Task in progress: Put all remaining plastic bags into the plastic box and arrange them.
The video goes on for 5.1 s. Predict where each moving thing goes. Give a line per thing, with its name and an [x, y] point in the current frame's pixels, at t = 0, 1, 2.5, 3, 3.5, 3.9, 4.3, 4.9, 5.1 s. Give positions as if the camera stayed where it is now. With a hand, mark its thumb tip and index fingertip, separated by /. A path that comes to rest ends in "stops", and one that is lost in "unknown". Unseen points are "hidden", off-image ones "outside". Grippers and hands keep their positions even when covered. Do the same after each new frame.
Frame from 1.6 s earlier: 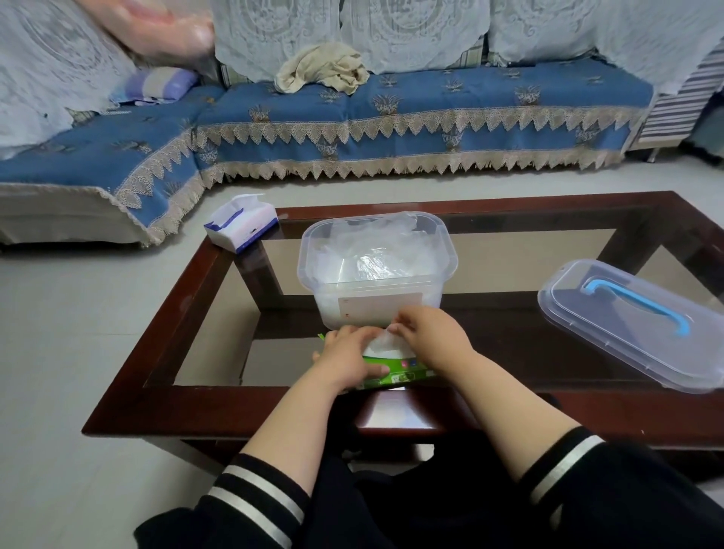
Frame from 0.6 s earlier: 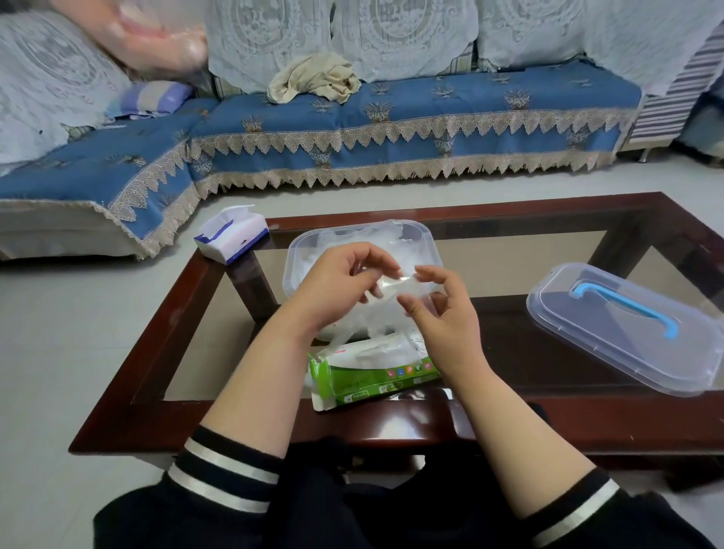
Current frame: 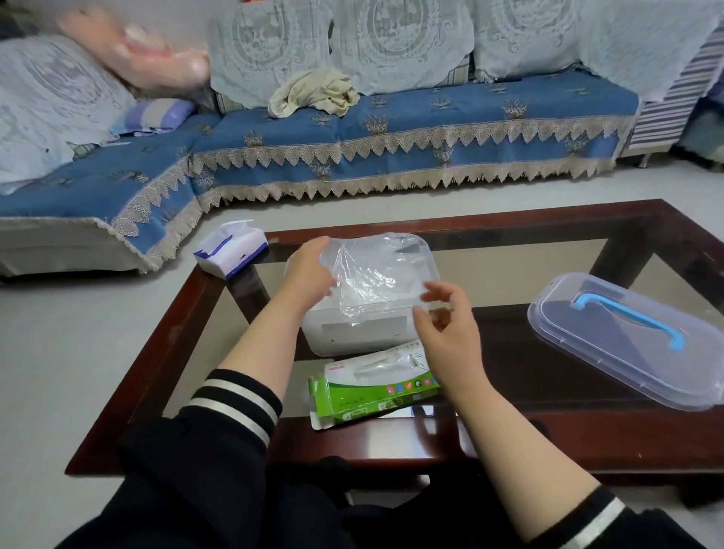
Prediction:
green and white glove carton: [376, 385] [369, 396] [382, 387] [369, 393] [368, 399] [378, 396] [376, 388] stops
clear plastic glove: hidden hidden hidden hidden hidden [376, 356] [372, 327] [372, 257] [369, 268]
left hand: [326, 279]/[329, 237] [372, 399]/[366, 357] [329, 248]/[338, 204] [320, 285]/[324, 263] [379, 335]/[374, 338] [374, 394]/[368, 356] [309, 304]/[344, 309] [357, 226]/[375, 194] [329, 248]/[342, 214]
right hand: [412, 311]/[419, 289] [367, 357]/[369, 357] [447, 290]/[447, 283] [353, 373]/[363, 358] [367, 369]/[367, 362] [375, 331]/[375, 334] [404, 310]/[399, 310] [437, 295]/[458, 262] [434, 295]/[443, 265]

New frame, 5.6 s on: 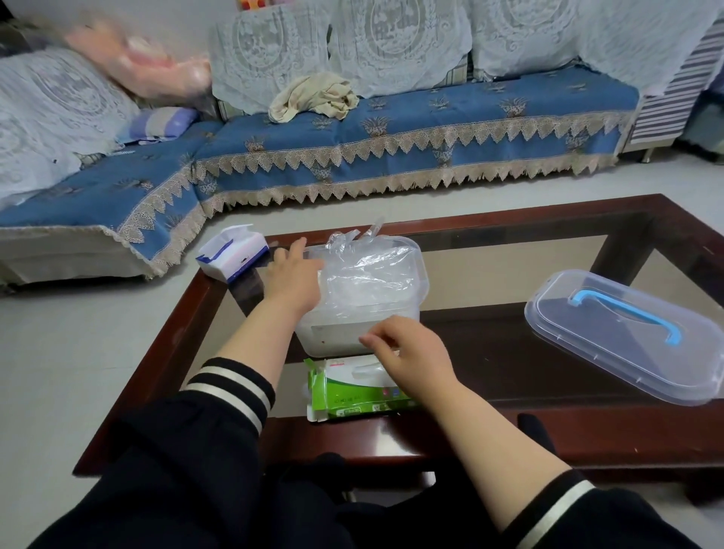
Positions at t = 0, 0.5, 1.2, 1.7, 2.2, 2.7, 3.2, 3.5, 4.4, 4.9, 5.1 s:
green and white glove carton: [365, 387] [378, 393] [382, 385] [374, 384] [374, 384] [364, 385] [371, 389] [377, 389] stops
clear plastic glove: hidden hidden [378, 332] [379, 316] [355, 280] [356, 280] [350, 275] [350, 275] hidden hidden hidden
clear plastic glove: hidden hidden hidden hidden hidden hidden hidden [368, 346] [393, 320] [366, 274] [366, 277]
left hand: [304, 280]/[321, 261] [372, 375]/[378, 351] [345, 359]/[350, 346] [359, 296]/[371, 279] [314, 274]/[329, 238] [295, 265]/[313, 246] [370, 395]/[359, 346] [369, 393]/[361, 349] [371, 302]/[381, 295] [311, 231]/[335, 227] [322, 252]/[327, 252]
right hand: [364, 332]/[370, 338] [370, 367]/[367, 361] [421, 299]/[410, 298] [417, 298]/[410, 294] [411, 300]/[423, 275] [358, 380]/[360, 356] [366, 359]/[371, 360] [389, 310]/[385, 312] [419, 295]/[419, 292] [421, 293]/[439, 269] [405, 300]/[414, 281]

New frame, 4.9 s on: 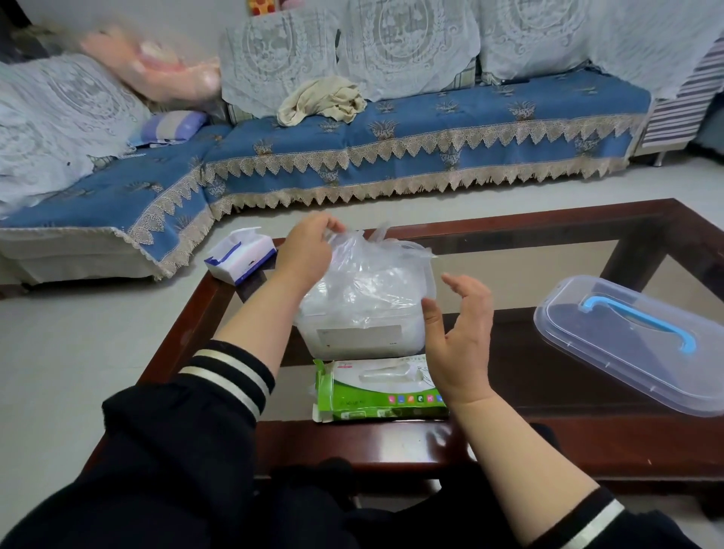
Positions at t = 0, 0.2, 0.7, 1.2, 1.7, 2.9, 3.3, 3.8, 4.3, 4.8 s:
clear plastic glove: [373, 277] [373, 281] [351, 269] [360, 299] [353, 292] stops
clear plastic glove: hidden hidden hidden hidden hidden hidden hidden [372, 379] [363, 373] [368, 364]
left hand: [319, 234]/[342, 230] [329, 255]/[334, 256] [344, 282]/[339, 244] [344, 312]/[346, 288] [348, 319]/[346, 320] [367, 394]/[363, 358] [375, 404]/[365, 354] [373, 404]/[369, 359] [374, 404]/[362, 357] [379, 409]/[360, 357]
right hand: [429, 298]/[447, 274] [412, 305]/[422, 285] [348, 281]/[359, 240] [383, 310]/[381, 298] [377, 312]/[382, 324] [371, 357]/[377, 366] [369, 371]/[372, 370] [371, 345]/[369, 348] [364, 356]/[363, 359] [382, 336]/[380, 341]

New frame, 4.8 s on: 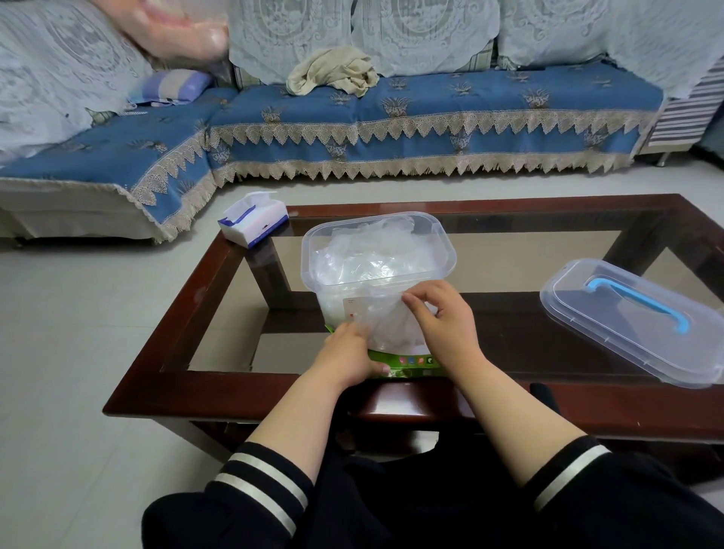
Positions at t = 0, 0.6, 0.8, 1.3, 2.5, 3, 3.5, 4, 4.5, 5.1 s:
clear plastic glove: [390, 321] [388, 316] [396, 316] [406, 299] [428, 215] [398, 246] [439, 236] [439, 236] hidden hidden
clear plastic glove: hidden hidden hidden hidden [413, 303] [412, 305] [416, 310] [438, 305] [430, 304] [431, 305]
left hand: [394, 367]/[376, 320] [398, 324]/[379, 317] [403, 318]/[385, 316] [343, 288]/[335, 272] [358, 193]/[402, 164] [340, 252]/[362, 233] [426, 256]/[406, 271] [409, 320]/[413, 291] [463, 247]/[449, 265] [409, 256]/[429, 260]
right hand: [405, 297]/[402, 301] [404, 299]/[408, 297] [416, 291]/[414, 293] [454, 263]/[454, 263] [414, 317]/[433, 268] [407, 319]/[423, 288] [427, 295]/[432, 298] [475, 268]/[474, 269] [452, 276]/[449, 266] [459, 276]/[460, 280]

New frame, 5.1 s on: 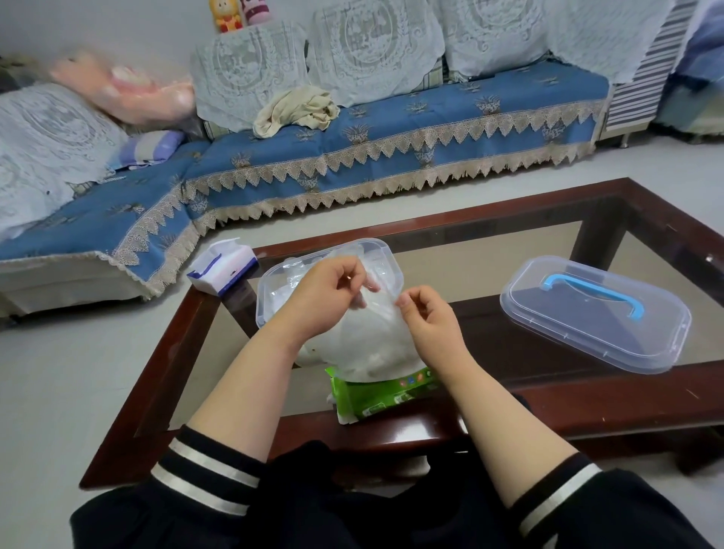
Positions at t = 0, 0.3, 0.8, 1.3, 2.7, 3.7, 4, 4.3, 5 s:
clear plastic glove: [372, 334] [367, 327] [348, 238] [330, 282] hidden hidden hidden hidden hidden
clear plastic glove: hidden hidden [367, 348] [359, 345] [359, 284] [316, 277] [316, 277] hidden hidden
clear plastic glove: hidden hidden hidden hidden [368, 357] [369, 334] [372, 315] [368, 297] [334, 285]
left hand: [344, 289]/[357, 292] [346, 280]/[393, 272] [289, 228]/[298, 171] [275, 277]/[279, 274] [321, 242]/[315, 231] [355, 311]/[350, 310] [355, 277]/[355, 283] [364, 284]/[370, 276] [311, 296]/[292, 273]
right hand: [398, 300]/[398, 304] [366, 349]/[377, 318] [390, 352]/[386, 324] [379, 358]/[381, 331] [405, 305]/[412, 294] [380, 315]/[379, 315] [393, 300]/[389, 293] [394, 303]/[393, 281] [370, 378]/[369, 348]

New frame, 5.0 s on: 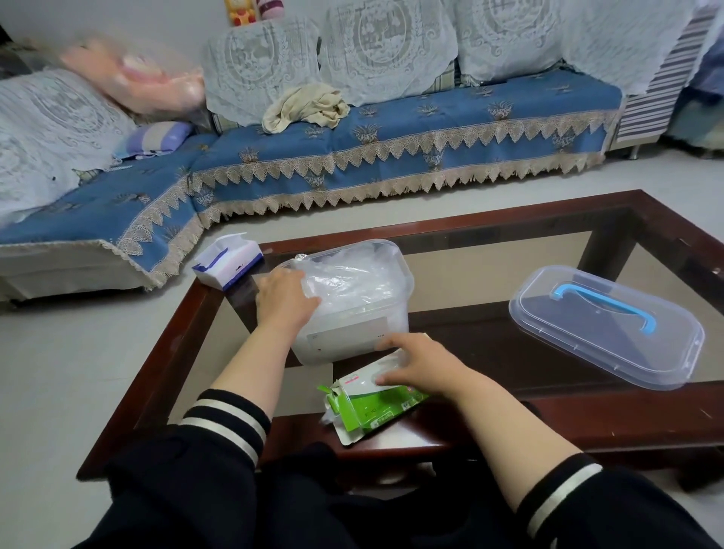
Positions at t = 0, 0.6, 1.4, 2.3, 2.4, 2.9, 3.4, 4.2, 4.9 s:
green and white glove carton: [379, 396] [385, 387] [381, 391] [381, 391] [374, 389] [379, 390] [391, 386] [385, 386] [385, 386]
clear plastic glove: hidden hidden [391, 338] [345, 288] [344, 288] [334, 288] [334, 288] hidden hidden
clear plastic glove: hidden hidden hidden hidden hidden hidden [398, 313] [398, 301] [344, 289]
left hand: [319, 296]/[300, 271] [387, 397]/[377, 345] [374, 313]/[377, 305] [323, 295]/[309, 266] [316, 288]/[307, 265] [385, 395]/[377, 346] [380, 368]/[378, 344] [346, 286]/[379, 276] [292, 280]/[304, 240]
right hand: [376, 381]/[376, 351] [381, 364]/[383, 365] [423, 303]/[421, 307] [376, 357]/[386, 348] [369, 376]/[373, 352] [375, 360]/[380, 364] [445, 293]/[437, 299] [446, 296]/[452, 275] [401, 318]/[407, 317]

